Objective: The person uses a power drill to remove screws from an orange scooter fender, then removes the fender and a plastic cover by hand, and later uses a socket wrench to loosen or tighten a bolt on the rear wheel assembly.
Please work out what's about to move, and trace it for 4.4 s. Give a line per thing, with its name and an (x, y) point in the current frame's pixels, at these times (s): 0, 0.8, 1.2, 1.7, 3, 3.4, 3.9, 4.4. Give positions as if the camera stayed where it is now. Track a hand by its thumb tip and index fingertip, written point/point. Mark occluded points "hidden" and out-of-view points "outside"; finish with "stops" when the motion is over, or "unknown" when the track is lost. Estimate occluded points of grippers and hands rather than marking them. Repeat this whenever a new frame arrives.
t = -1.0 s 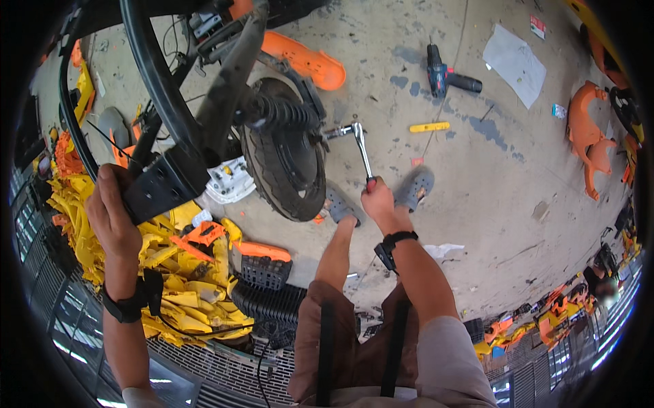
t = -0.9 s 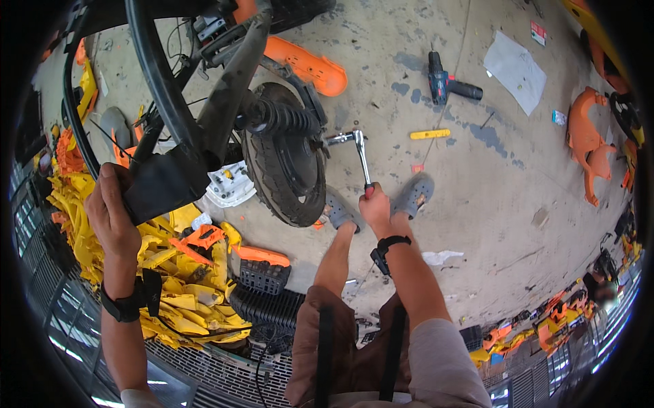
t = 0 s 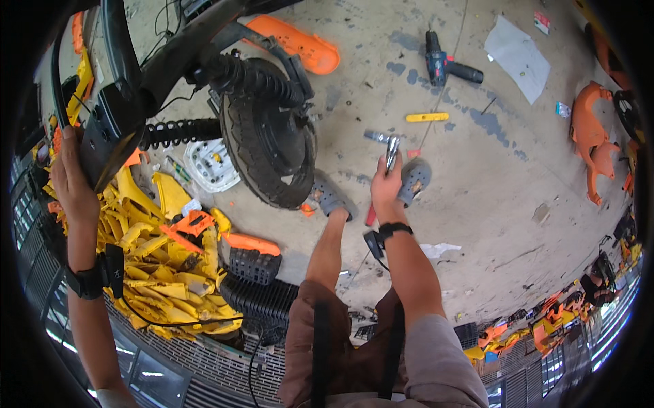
chrome socket wrench with red handle: (386, 171) (377, 181) (391, 193) (412, 195) (363, 257) (373, 256) (377, 236) (375, 259)
left hand: (70, 151)/(70, 121) (73, 114)/(94, 110) (77, 113)/(90, 114) (93, 139)/(92, 115) (361, 297)/(347, 290) (253, 278)/(217, 240) (130, 97)/(127, 116) (150, 87)/(136, 93)
right hand: (383, 159)/(395, 153) (373, 178)/(387, 179) (391, 194)/(403, 194) (414, 193)/(421, 191) (390, 211)/(382, 231) (395, 229)/(389, 226) (389, 210)/(386, 205) (376, 237)/(380, 240)

